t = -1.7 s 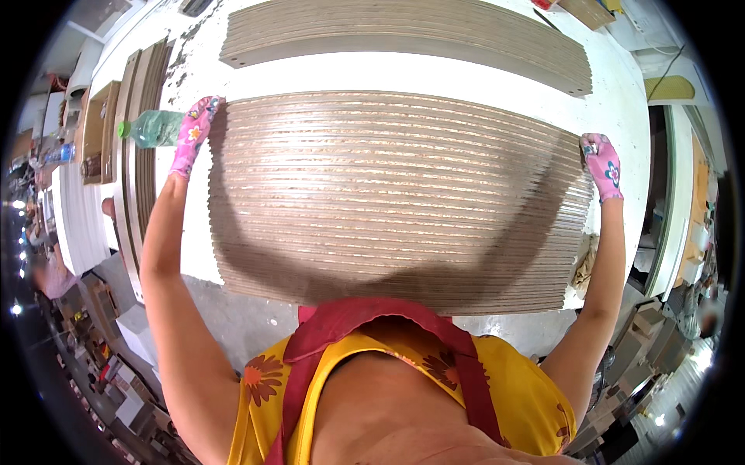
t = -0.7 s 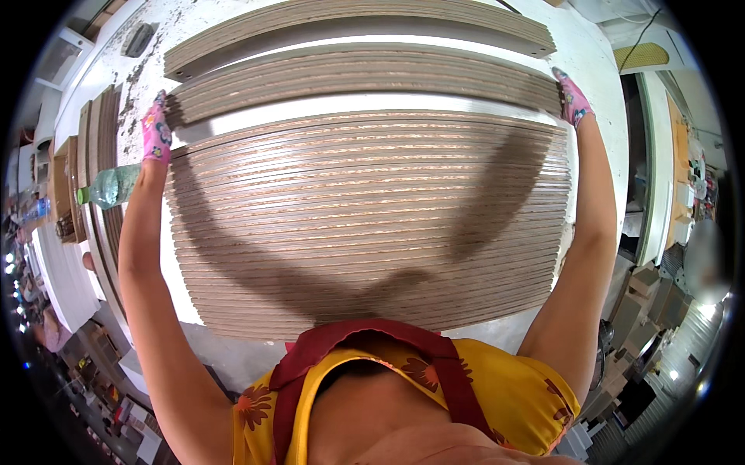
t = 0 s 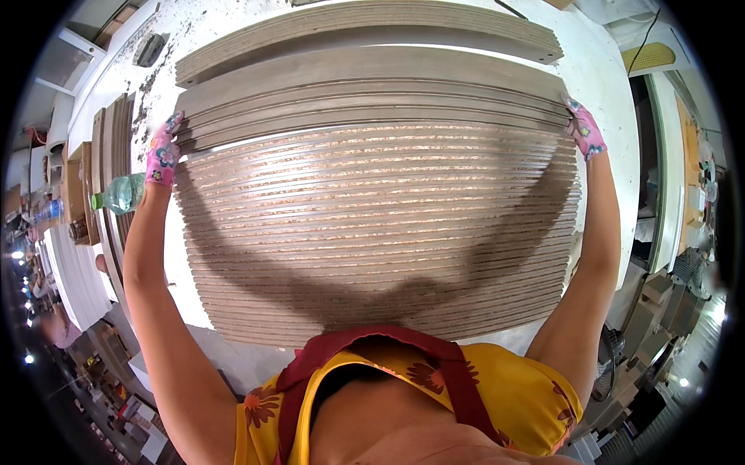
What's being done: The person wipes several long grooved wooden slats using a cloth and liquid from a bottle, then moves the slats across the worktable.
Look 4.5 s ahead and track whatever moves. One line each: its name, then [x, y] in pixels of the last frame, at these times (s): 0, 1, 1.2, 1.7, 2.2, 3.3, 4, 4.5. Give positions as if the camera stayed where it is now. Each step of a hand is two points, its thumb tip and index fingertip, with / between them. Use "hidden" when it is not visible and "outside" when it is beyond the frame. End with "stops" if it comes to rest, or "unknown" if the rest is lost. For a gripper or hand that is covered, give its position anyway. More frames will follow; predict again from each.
bundle of grooved wooden slats: [372, 87] [372, 100] [373, 91] [356, 88] [385, 101] [385, 101] [385, 101] hidden
bundle of grooved wooden slats: [368, 21] [368, 21] [368, 21] [368, 21] [368, 21] [374, 36] [391, 62] [343, 69]
left hand: [180, 117]/[184, 109] [188, 142]/[184, 122] [192, 125]/[192, 109] [167, 130]/[190, 116] [192, 48]/[192, 58] [175, 84]/[177, 73] [192, 87]/[197, 77] [164, 114]/[178, 102]
right hand: [567, 99]/[562, 98] [569, 118]/[568, 95] [576, 124]/[577, 105] [583, 122]/[574, 109] [589, 56]/[586, 70] [575, 70]/[569, 63] [584, 103]/[581, 87] [572, 92]/[567, 79]

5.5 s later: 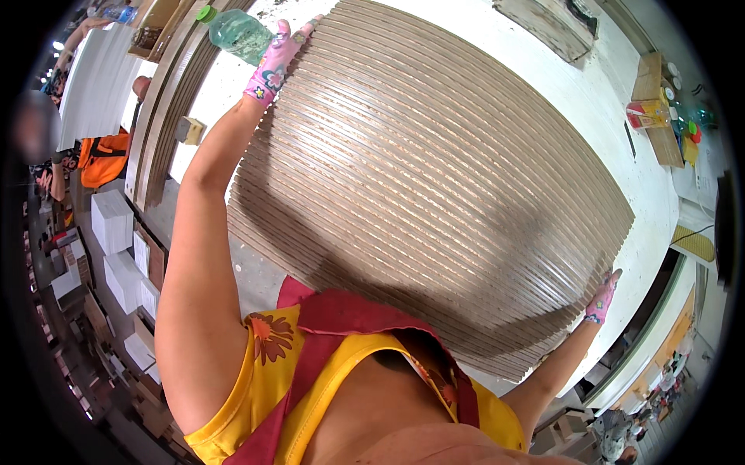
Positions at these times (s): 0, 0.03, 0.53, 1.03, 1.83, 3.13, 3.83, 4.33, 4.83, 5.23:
large batch of grooved wooden slats: [425, 186] [427, 187] [426, 185] [427, 195] [422, 210] [419, 226] [436, 219] [447, 207] [449, 192] [452, 190]
left hand: [288, 18]/[323, 17] [289, 18]/[323, 17] [258, 64]/[293, 64] [276, 63]/[295, 63] [241, 128]/[268, 112] [209, 170]/[247, 160] [196, 181]/[222, 164] [283, 266]/[300, 271] [283, 260]/[287, 282] [279, 257]/[277, 277]
right hand: [618, 271]/[611, 269] [618, 272]/[611, 268] [611, 296]/[603, 292] [609, 290]/[603, 285] [581, 321]/[576, 318] [557, 367]/[564, 352] [539, 378]/[539, 362] [450, 346]/[460, 340] [456, 351]/[448, 354] [459, 342]/[456, 346]

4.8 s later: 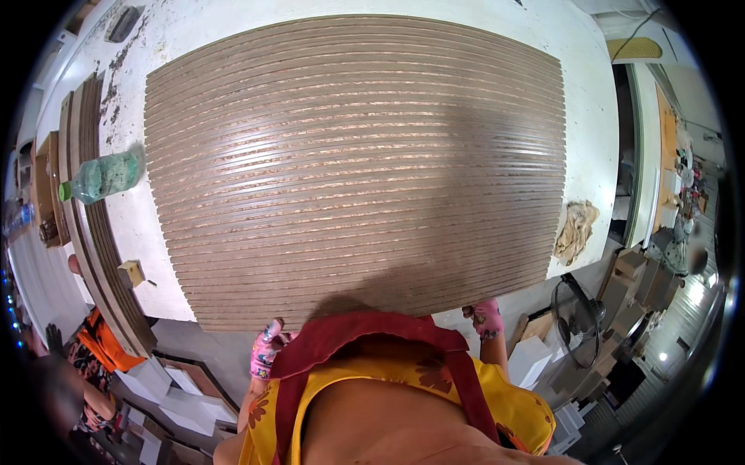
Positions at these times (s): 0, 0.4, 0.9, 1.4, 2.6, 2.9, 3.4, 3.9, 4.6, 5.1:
large batch of grooved wooden slats: [359, 163] [359, 162] [368, 126] [373, 114] [373, 114] [373, 114] [373, 114] [373, 114] [374, 125] [372, 131]
left hand: [270, 321]/[287, 335] [267, 319]/[279, 334] [255, 255]/[291, 249] [276, 269]/[308, 257] outside outside outside outside [269, 58]/[271, 36] [290, 51]/[285, 34]
right hand: [473, 288]/[469, 295] [469, 279]/[470, 284] [475, 230]/[474, 227] [476, 224]/[467, 224] outside outside outside outside [437, 25]/[442, 39] [445, 28]/[453, 47]

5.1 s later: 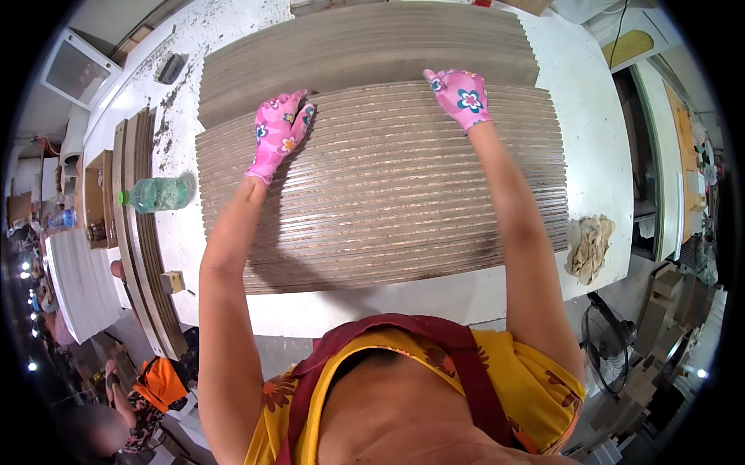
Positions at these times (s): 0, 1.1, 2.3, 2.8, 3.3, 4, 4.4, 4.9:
large batch of grooved wooden slats: [380, 169] [387, 153] [348, 184] [365, 188] [371, 194] [346, 192] [354, 188] [357, 177]
left hand: [309, 106]/[304, 92] [275, 171]/[272, 153] [284, 196]/[272, 177] [296, 187]/[277, 156] [219, 272]/[196, 262] [191, 263]/[208, 235] [199, 259]/[220, 240] [183, 192]/[200, 171]
right hand: [430, 72]/[444, 87] [463, 142]/[469, 151] [462, 148]/[467, 137] [461, 164]/[473, 132] [484, 270]/[500, 243] [585, 219]/[573, 204] [584, 202]/[566, 203] [575, 143]/[568, 140]

